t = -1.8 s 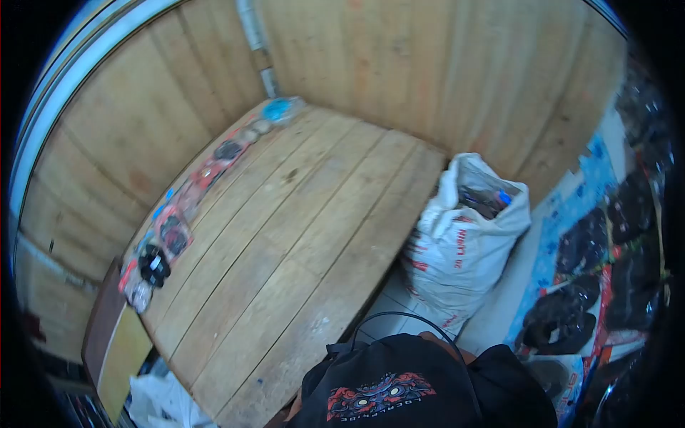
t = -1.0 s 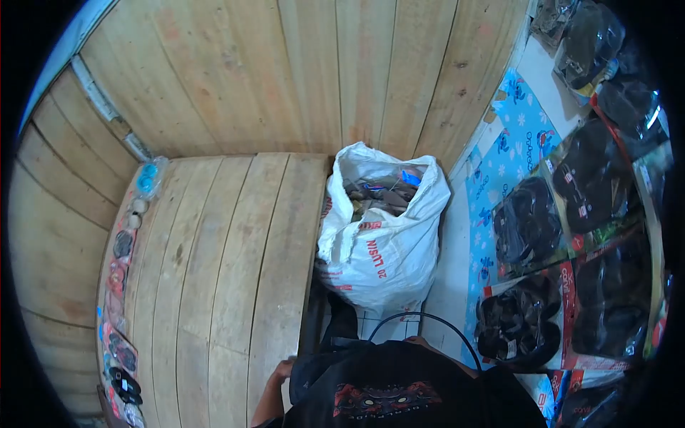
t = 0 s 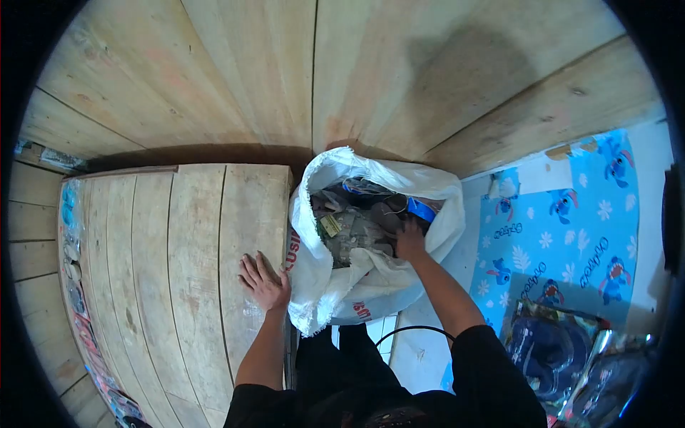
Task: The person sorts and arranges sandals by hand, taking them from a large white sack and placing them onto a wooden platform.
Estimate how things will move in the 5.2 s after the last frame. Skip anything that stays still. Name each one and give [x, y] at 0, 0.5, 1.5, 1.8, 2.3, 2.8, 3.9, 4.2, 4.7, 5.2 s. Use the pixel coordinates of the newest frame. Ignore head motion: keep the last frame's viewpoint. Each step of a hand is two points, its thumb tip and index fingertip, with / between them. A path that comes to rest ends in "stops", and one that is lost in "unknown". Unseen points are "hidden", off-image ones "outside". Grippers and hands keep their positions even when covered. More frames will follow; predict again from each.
brown flip-flop pair: [390, 221] [389, 223] [226, 326] [218, 344] [221, 323] [237, 309] [239, 317] [248, 340] [259, 395] outside
bagged gray sandals with multicolored header: [353, 233] [353, 233] [353, 233] [353, 233] [353, 233] [353, 233] [354, 229] [352, 225] [368, 254] [408, 387]
left hand: [279, 270]/[256, 255] [281, 267]/[257, 252] [190, 318]/[209, 301] [203, 350]/[208, 340] [220, 341]/[215, 339] [219, 333]/[224, 343] [221, 345]/[228, 347] [231, 365]/[235, 360] [249, 409]/[252, 399] outside
right hand: [397, 242]/[399, 231] [405, 242]/[404, 235] [259, 349]/[253, 344] [243, 346]/[241, 341] [256, 336]/[243, 326] [352, 280]/[357, 277] [372, 229]/[384, 227] [365, 226]/[380, 222] [386, 235]/[385, 228] [464, 330]/[460, 303]

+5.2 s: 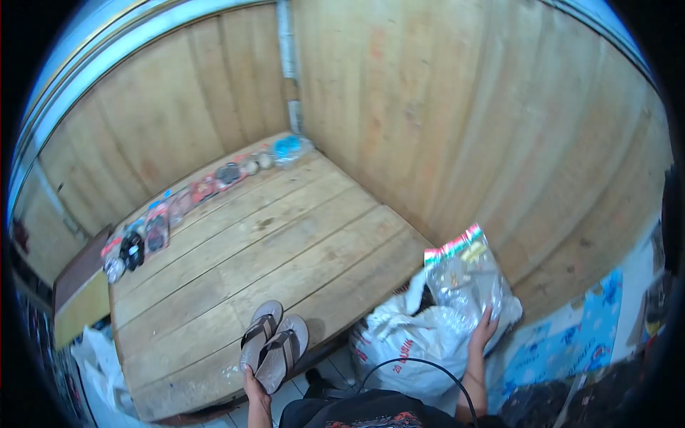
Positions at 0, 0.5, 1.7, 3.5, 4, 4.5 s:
brown flip-flop pair: [273, 346] [189, 336] hidden [181, 213] stops
bagged gray sandals with multicolored header: [467, 280] [287, 335] [196, 200] [204, 197] stops
left hand: [245, 365]/[254, 362] [173, 362]/[185, 359] unknown
right hand: [489, 308]/[491, 301] [312, 340]/[313, 336] [205, 199]/[207, 198] unknown

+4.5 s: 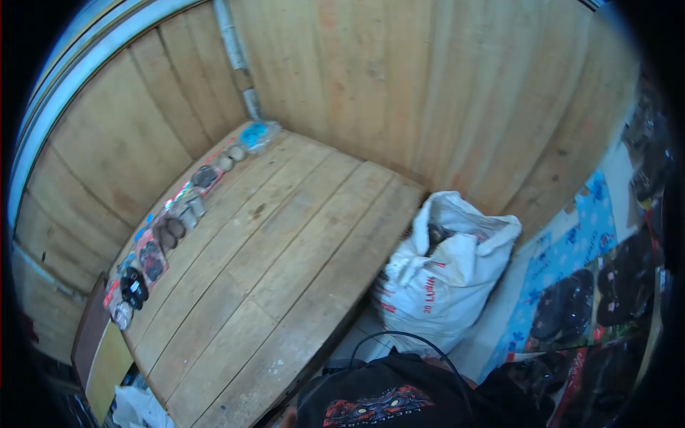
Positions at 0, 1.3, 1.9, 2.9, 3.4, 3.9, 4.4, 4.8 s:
bagged light pink slides with blue header: hidden [484, 225] [478, 256] [464, 260] [462, 242] [453, 255] [453, 237] [449, 242]
left hand: [300, 391]/[307, 397] [406, 215]/[400, 203] [411, 210]/[403, 198] stops
right hand: [418, 357]/[418, 358] [482, 228]/[484, 228] [494, 236]/[492, 237] [484, 248]/[483, 250] [478, 251]/[473, 250] [475, 261]/[476, 269] [447, 228]/[452, 222] [445, 231]/[449, 225]

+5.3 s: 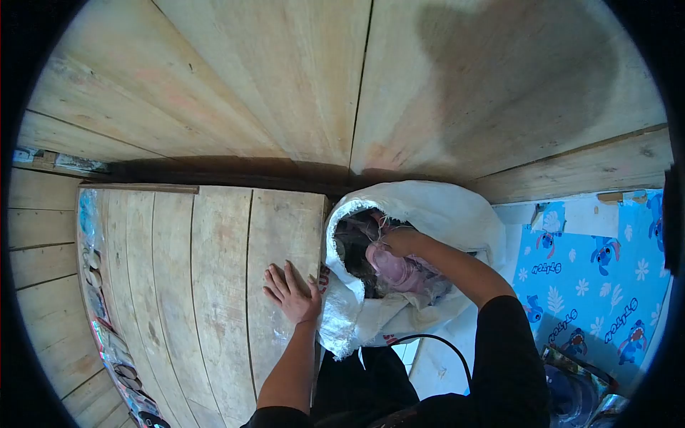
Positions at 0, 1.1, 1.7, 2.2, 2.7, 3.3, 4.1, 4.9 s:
bagged light pink slides with blue header: [401, 269] [365, 348] [278, 397] [273, 378] [290, 372] [289, 375] [282, 375] [273, 336]
left hand: [309, 279]/[286, 264] [363, 362]/[342, 329] [270, 401]/[261, 394] [250, 405]/[243, 397] [264, 394]/[272, 394] [265, 398]/[250, 389] [258, 377]/[247, 371] [237, 351]/[249, 344]
right hand: [387, 253]/[387, 246] [385, 351]/[396, 326] [344, 391]/[343, 382] [314, 359]/[331, 346] [324, 355]/[324, 343] [327, 363]/[342, 345] [305, 363]/[310, 353] [346, 321]/[345, 313]

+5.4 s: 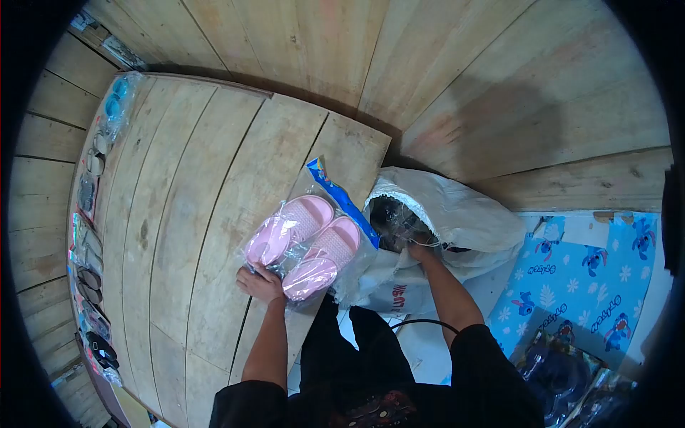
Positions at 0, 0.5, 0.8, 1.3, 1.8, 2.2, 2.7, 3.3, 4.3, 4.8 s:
bagged light pink slides with blue header: [305, 246] [305, 248] [302, 250] [303, 246] [308, 244] [304, 245] [249, 288] [231, 339] [230, 329] [227, 335]
bagged dusty pink slides with blue-white header: hidden hidden hidden [407, 231] [444, 251] [499, 264] [386, 202] [321, 225] [353, 242] [353, 242]
clear plastic bag with white label: hidden hidden hidden [403, 227] [428, 249] [464, 269] [347, 204] [274, 226] [545, 221] [460, 187]
left hand: [256, 263]/[249, 269] [257, 260]/[249, 266] [257, 262]/[249, 267] [257, 262]/[248, 268] [256, 263]/[247, 269] [251, 268]/[245, 272] [214, 330]/[216, 331] [228, 383]/[237, 380] [223, 367]/[234, 365] [224, 373]/[240, 370]
right hand: [406, 239]/[410, 231] [416, 214]/[422, 204] [415, 212]/[421, 202] [417, 229]/[420, 217] [455, 273]/[466, 265] [533, 329]/[544, 305] [427, 283]/[434, 245] [319, 288]/[329, 276] [552, 303]/[549, 295] [432, 278]/[419, 283]

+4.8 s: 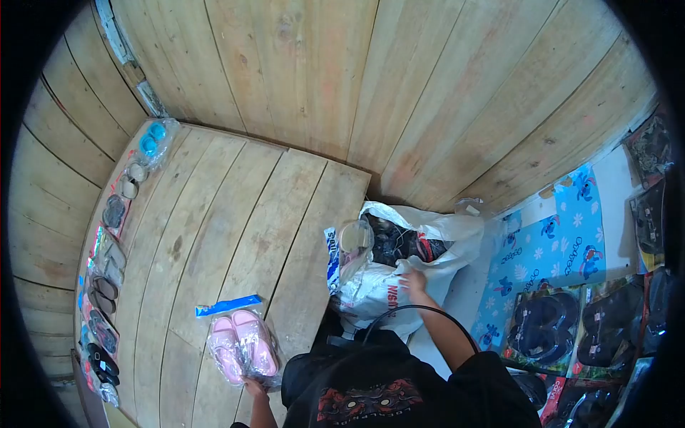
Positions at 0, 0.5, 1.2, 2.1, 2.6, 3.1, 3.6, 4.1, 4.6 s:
bagged light pink slides with blue header: [243, 346] [244, 346] [240, 344] [240, 344] [239, 344] [243, 338] [257, 350] [269, 381] [270, 379]
bagged dusty pink slides with blue-white header: [351, 248] [353, 245] [359, 260] [294, 297] [304, 295] [308, 298] [317, 307] [304, 313] [303, 318]
left hand: [240, 374]/[255, 376] [249, 386]/[262, 389] [280, 358]/[282, 374] [282, 320]/[258, 311] [260, 361]/[263, 360] [235, 367]/[246, 363] [261, 390]/[264, 381] [280, 425]/outside [278, 420]/[271, 413]
right hand: [413, 263]/[405, 273] [337, 257]/[362, 237] [373, 263]/[375, 261] [307, 316]/[313, 321] [345, 296]/[347, 304] [342, 307]/[337, 309] [354, 305]/[344, 311] [323, 345]/[321, 347] [303, 403]/[296, 399]

